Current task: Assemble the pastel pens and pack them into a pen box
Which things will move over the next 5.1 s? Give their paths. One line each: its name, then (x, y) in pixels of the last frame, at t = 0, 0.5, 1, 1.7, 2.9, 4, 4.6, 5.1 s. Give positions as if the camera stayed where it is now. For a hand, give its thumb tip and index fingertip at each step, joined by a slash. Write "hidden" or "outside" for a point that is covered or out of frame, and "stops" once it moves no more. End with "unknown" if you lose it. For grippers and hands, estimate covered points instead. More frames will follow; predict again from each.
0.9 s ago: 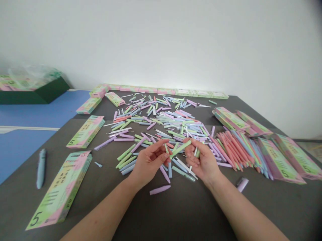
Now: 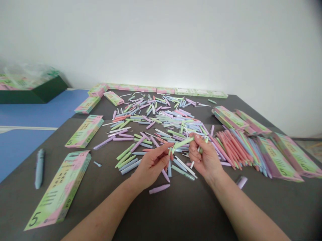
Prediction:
green pen barrel: (183, 143) (182, 144) (180, 146) (178, 147) (174, 151) (165, 150) (170, 154) (169, 155)
white pen refill: (195, 159) (194, 159) (193, 159) (191, 160) (186, 166) (186, 146) (180, 147) (175, 150)
green pen tip section: (205, 143) (203, 144) (201, 145) (197, 145) (187, 154) (202, 149) (195, 152) (188, 154)
left hand: (171, 158)/(176, 145) (172, 158)/(174, 152) (170, 157)/(171, 154) (172, 157)/(171, 153) (173, 159)/(172, 151) (167, 153)/(171, 150) (170, 157)/(176, 151) (170, 158)/(173, 153)
right hand: (195, 136)/(191, 136) (194, 136)/(190, 138) (191, 138)/(186, 139) (187, 138)/(183, 140) (180, 142)/(183, 151) (198, 135)/(191, 141) (188, 140)/(180, 145) (180, 144)/(173, 148)

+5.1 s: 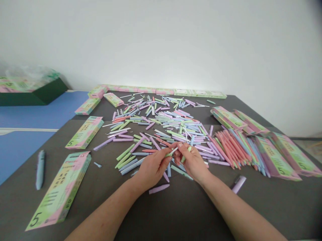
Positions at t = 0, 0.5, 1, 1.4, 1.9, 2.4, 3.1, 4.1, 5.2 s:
green pen tip section: (187, 154) (193, 145) (196, 138) (193, 140) (186, 145) (179, 149) hidden hidden hidden
right hand: (179, 144)/(172, 148) (192, 140)/(189, 142) (205, 130)/(198, 137) (201, 132)/(193, 138) (193, 135)/(185, 142) (181, 145)/(178, 148) (175, 152)/(176, 152) (173, 150)/(177, 155) (177, 153)/(176, 150)

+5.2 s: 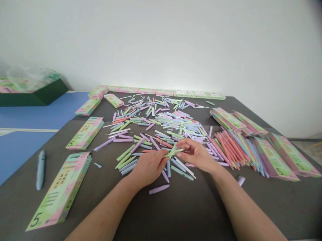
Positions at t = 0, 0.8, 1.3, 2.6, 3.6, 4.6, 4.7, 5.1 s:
green pen barrel: (170, 154) (170, 155) (169, 156) (168, 154) (171, 150) (173, 151) (175, 143) (219, 138)
left hand: (167, 159)/(168, 154) (167, 160)/(168, 155) (167, 160)/(168, 153) (166, 158)/(166, 155) (161, 152)/(164, 152) (162, 151)/(164, 144) (159, 148)/(160, 139) (153, 147)/(156, 138)
right hand: (177, 154)/(176, 151) (177, 153)/(176, 154) (176, 152)/(180, 161) (178, 152)/(177, 151) (179, 148)/(180, 147) (178, 151)/(176, 150) (184, 146)/(182, 145) (220, 143)/(223, 148)

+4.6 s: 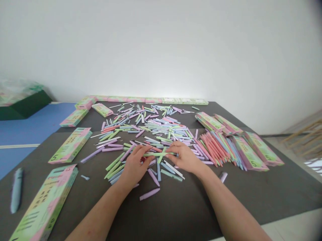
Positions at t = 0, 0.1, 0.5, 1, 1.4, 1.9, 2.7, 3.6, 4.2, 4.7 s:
green pen barrel: (160, 154) (162, 147) (202, 139) (203, 143) (201, 147) stops
green pen barrel: hidden hidden hidden hidden hidden (160, 136) (149, 149) (156, 150) (135, 142) (137, 144)
left hand: (152, 156)/(153, 149) (148, 153)/(149, 145) (143, 153)/(145, 144) (143, 153)/(146, 145) (142, 154)/(146, 145) (143, 155)/(147, 147) (145, 149)/(146, 148) (155, 156)/(157, 154) (141, 145)/(140, 147) (142, 146)/(142, 148)
right hand: (167, 155)/(165, 154) (172, 150)/(170, 149) (204, 144)/(208, 149) (208, 147)/(213, 147) (173, 140)/(172, 141) (164, 138)/(164, 140) (161, 150)/(157, 147) (165, 141)/(159, 141) (173, 154)/(171, 156) (175, 166)/(175, 168)

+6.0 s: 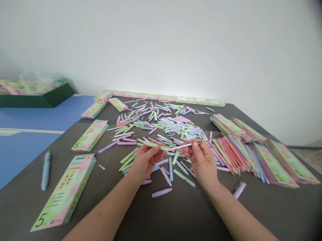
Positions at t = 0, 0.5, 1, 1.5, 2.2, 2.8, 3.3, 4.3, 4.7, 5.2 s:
green pen barrel: (155, 146) (160, 150) (174, 155) (172, 156) (173, 158) (151, 151) (149, 153) (149, 155) (148, 153) (147, 152)
white pen refill: (183, 146) (181, 147) (185, 148) (181, 150) (176, 151) (151, 142) (147, 141) (146, 142) stops
left hand: (162, 147)/(162, 146) (167, 152)/(164, 148) (174, 159)/(177, 155) (176, 160)/(178, 156) (176, 160)/(179, 156) (156, 150)/(156, 149) (152, 151)/(154, 153) (153, 151)/(156, 155) (151, 150)/(155, 154) (150, 151)/(152, 152)
right hand: (194, 143)/(190, 144) (184, 147)/(181, 147) (185, 149)/(185, 149) (185, 146)/(182, 148) (180, 144)/(178, 149) (164, 131)/(157, 132) (139, 121)/(134, 118) (151, 119)/(147, 119) (139, 121)/(138, 122) (144, 122)/(142, 121)

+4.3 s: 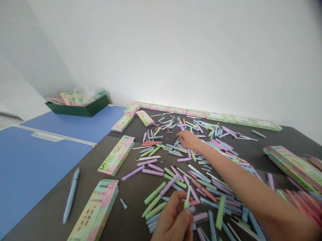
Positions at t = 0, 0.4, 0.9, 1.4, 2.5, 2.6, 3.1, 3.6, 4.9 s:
green pen barrel: (186, 206) (185, 203) (185, 202) (206, 232) (209, 235) (208, 234) (207, 232) (203, 226) outside
white pen refill: (189, 193) (187, 192) (187, 192) (214, 222) (217, 228) (216, 228) (215, 226) (210, 217) outside
small metal pen spring: hidden (163, 140) (172, 140) (232, 210) (229, 227) (228, 228) (224, 226) (215, 212) outside
left hand: (194, 205)/(195, 206) (192, 202)/(193, 204) (191, 205)/(191, 201) (215, 239)/(214, 226) outside/(217, 239) outside/(218, 238) outside (213, 235)/(211, 226) outside
right hand: (180, 138)/(175, 137) (165, 139)/(164, 139) (175, 144)/(171, 141) (241, 210)/(233, 198) (230, 229)/(225, 222) (228, 230)/(224, 226) (226, 228)/(215, 218) (235, 206)/(219, 199) (181, 182)/(179, 181)

